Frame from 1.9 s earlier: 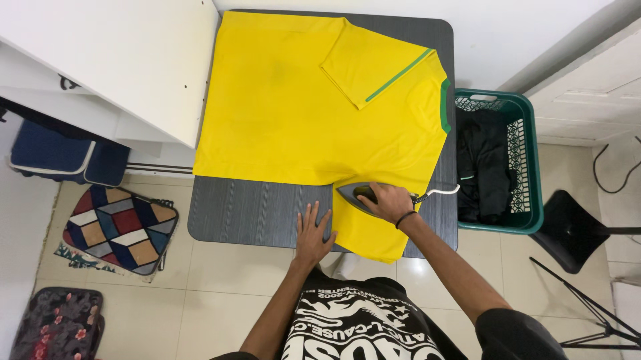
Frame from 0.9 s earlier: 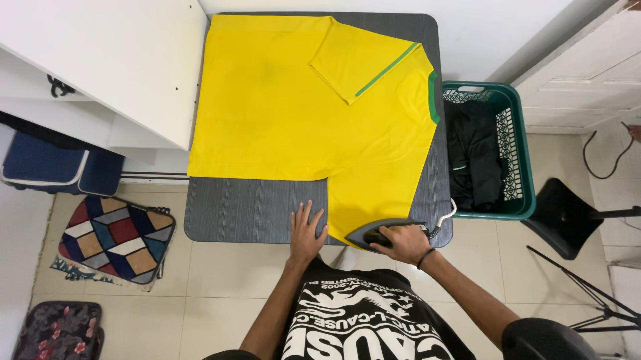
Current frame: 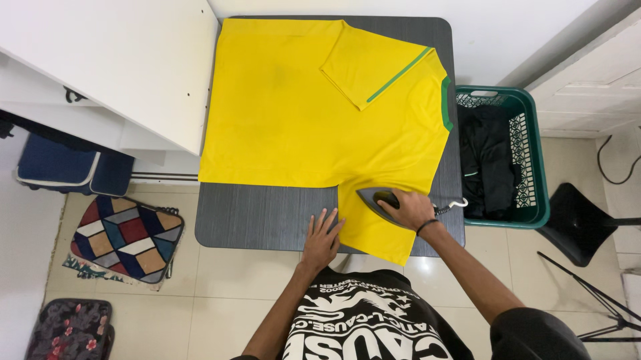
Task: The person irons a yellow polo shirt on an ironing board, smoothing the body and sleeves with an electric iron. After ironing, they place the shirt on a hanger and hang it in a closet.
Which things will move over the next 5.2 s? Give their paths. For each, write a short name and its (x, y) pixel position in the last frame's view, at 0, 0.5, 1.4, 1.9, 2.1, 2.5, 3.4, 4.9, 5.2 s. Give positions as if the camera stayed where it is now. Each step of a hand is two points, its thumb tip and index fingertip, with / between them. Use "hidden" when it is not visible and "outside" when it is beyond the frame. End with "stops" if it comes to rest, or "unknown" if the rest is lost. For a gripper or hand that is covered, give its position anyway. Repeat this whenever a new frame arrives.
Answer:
dark grey electric iron: (385, 203) (388, 215) (390, 191) (332, 169) (314, 181) (285, 185) (386, 166) (417, 178) (397, 200)
left hand: (336, 237)/(341, 218) (340, 209)/(337, 186) (342, 215)/(339, 190) (267, 191)/(259, 174) (246, 191)/(236, 174) (239, 193)/(226, 175) (241, 191)/(228, 174) (350, 224)/(345, 196) (351, 230)/(338, 199)
right hand: (380, 204)/(393, 198) (386, 213)/(403, 211) (388, 193)/(404, 186) (328, 179)/(338, 168) (310, 195)/(322, 181) (278, 196)/(290, 185) (381, 166)/(399, 163) (414, 171)/(431, 173) (393, 206)/(406, 197)

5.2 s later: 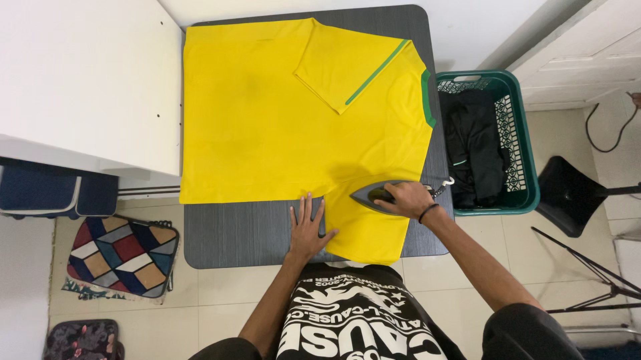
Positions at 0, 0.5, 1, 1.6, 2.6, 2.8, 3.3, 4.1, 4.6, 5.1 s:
dark grey electric iron: (381, 197) (359, 200) (364, 222) (378, 239) (410, 128) (414, 122) (422, 85) outside outside outside
left hand: (338, 231)/(321, 202) (341, 244)/(321, 215) (319, 209)/(316, 190) (326, 202)/(324, 187) (326, 178)/(319, 158) (327, 176)/(319, 155) (330, 148)/(322, 127) (318, 120)/(309, 100) stops
right hand: (377, 204)/(389, 193) (358, 204)/(369, 191) (361, 230)/(369, 217) (370, 251)/(381, 239) (405, 127)/(422, 131) (408, 126)/(426, 130) (418, 95)/(434, 98) (469, 8)/(453, 20) (451, 15)/(442, 23) (441, 9)/(432, 17)

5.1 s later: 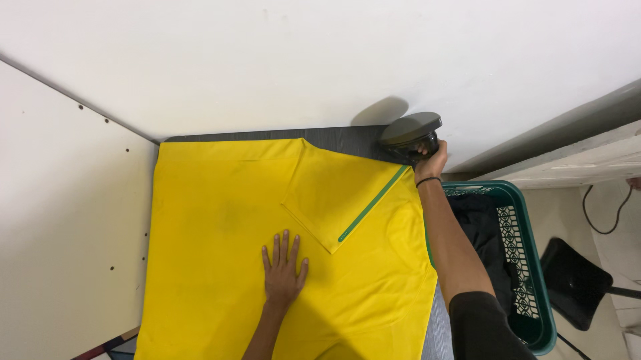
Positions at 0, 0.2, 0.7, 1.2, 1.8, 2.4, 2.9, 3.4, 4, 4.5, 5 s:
dark grey electric iron: (412, 137) (409, 139) (417, 150) stops
yellow shirt with green trim: (292, 252) (292, 252) (292, 252) (292, 252) (292, 252) (302, 257) (302, 257) (301, 267) (304, 263) (323, 325) (312, 233)
left hand: (305, 260)/(296, 237) (303, 262)/(294, 240) (287, 317)/(279, 296) (279, 351)/(267, 329) (248, 347)/(241, 332) (242, 352)/(238, 343) (234, 350)/(232, 338) (235, 344)/(228, 336) (231, 342)/(230, 328) (229, 358)/(224, 327) (207, 199)/(188, 176)
right hand: (440, 136)/(430, 144) (447, 141)/(431, 138) (403, 271)/(414, 257) (381, 345)/(394, 320) (382, 357)/(397, 333) (390, 350)/(396, 339) (392, 333)/(395, 323) (374, 345)/(388, 313) (400, 328)/(403, 307) (415, 331)/(424, 320) (412, 186)/(437, 162)

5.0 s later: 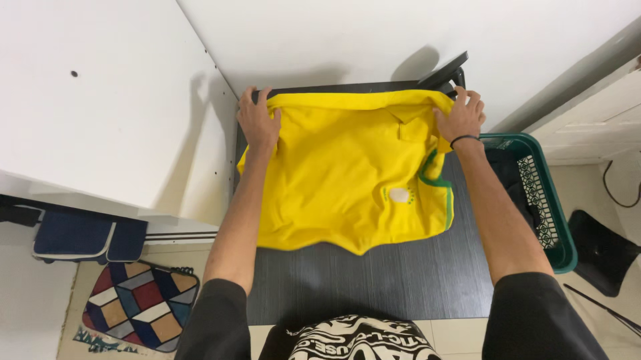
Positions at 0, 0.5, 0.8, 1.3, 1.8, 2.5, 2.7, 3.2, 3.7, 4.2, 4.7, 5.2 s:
yellow shirt with green trim: (349, 170) (344, 176) (343, 177) (345, 180) (345, 176) (344, 187) (346, 186) (350, 191) (353, 205) (356, 221) (353, 227) (353, 227)
left hand: (278, 114)/(267, 93) (309, 227)/(304, 209) (298, 242)/(288, 225) (351, 262)/(347, 254) (356, 231)/(326, 211) (349, 249)/(336, 235) (338, 247)/(331, 235) (282, 250)/(271, 238) (259, 252)/(248, 251) (241, 268)/(234, 263) (277, 213)/(259, 200) (253, 168)/(249, 167)
right hand: (436, 112)/(455, 91) (404, 215)/(416, 195) (411, 225)/(432, 209) (429, 215)/(432, 217) (435, 209)/(437, 207) (430, 238)/(434, 243) (429, 245)/(440, 245) (456, 240)/(466, 239) (449, 262)/(461, 268) (465, 288)/(477, 288) (427, 193)/(440, 174) (419, 139)/(423, 132)

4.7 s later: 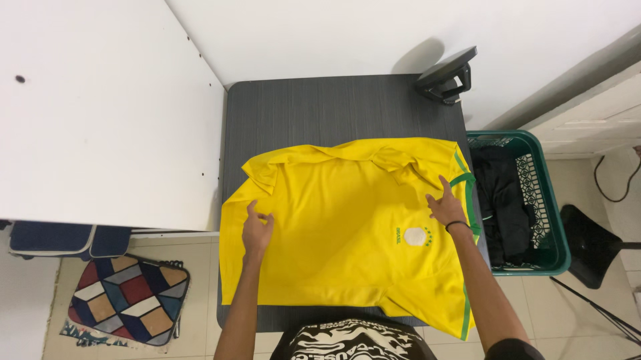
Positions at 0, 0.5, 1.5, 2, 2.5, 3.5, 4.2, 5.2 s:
yellow shirt with green trim: (351, 230) (350, 231) (342, 213) (344, 216) (344, 216) (351, 210) (354, 200) (342, 208)
left hand: (272, 215)/(253, 201) (246, 167)/(243, 165) (273, 187)/(262, 170) (289, 230)/(282, 211) (244, 277)/(225, 264) (274, 296)/(263, 277) (276, 294)/(265, 276) (209, 294)/(213, 286)
right hand: (427, 197)/(442, 177) (422, 140)/(425, 133) (378, 121)/(389, 104) (391, 176)/(401, 162) (436, 219)/(451, 204) (462, 287)/(473, 293) (441, 284)/(455, 272) (237, 291)/(241, 282)

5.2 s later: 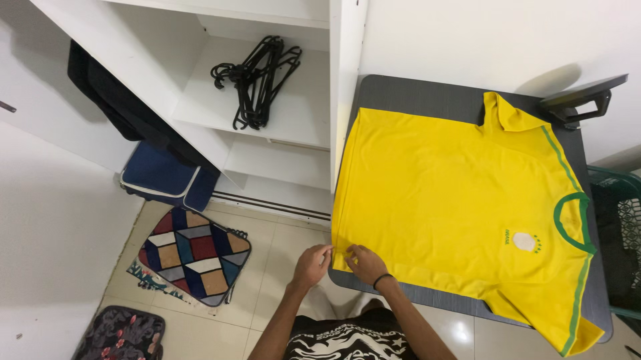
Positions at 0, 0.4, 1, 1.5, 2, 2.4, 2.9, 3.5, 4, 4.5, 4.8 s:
black plastic hanger: hidden hidden (246, 90) (245, 89) (253, 107) (230, 169) (273, 218) (378, 247) (477, 272) (560, 295) (592, 294)
left hand: (330, 252)/(332, 247) (277, 202)/(279, 195) (245, 127)/(244, 134) (242, 120)/(242, 129) (222, 152)/(233, 155) (177, 200)/(189, 199) (212, 221)/(223, 227) (307, 230)/(305, 236) (385, 253)/(384, 250) (399, 253)/(394, 233) (409, 248)/(401, 229)
right hand: (347, 260)/(350, 253) (307, 225)/(308, 218) (249, 169)/(252, 165) (250, 159)/(254, 156) (253, 139)/(264, 120) (238, 169)/(244, 140) (284, 204)/(287, 198) (392, 243)/(397, 241) (496, 279)/(494, 284) (581, 299)/(574, 305) (618, 303)/(611, 310)

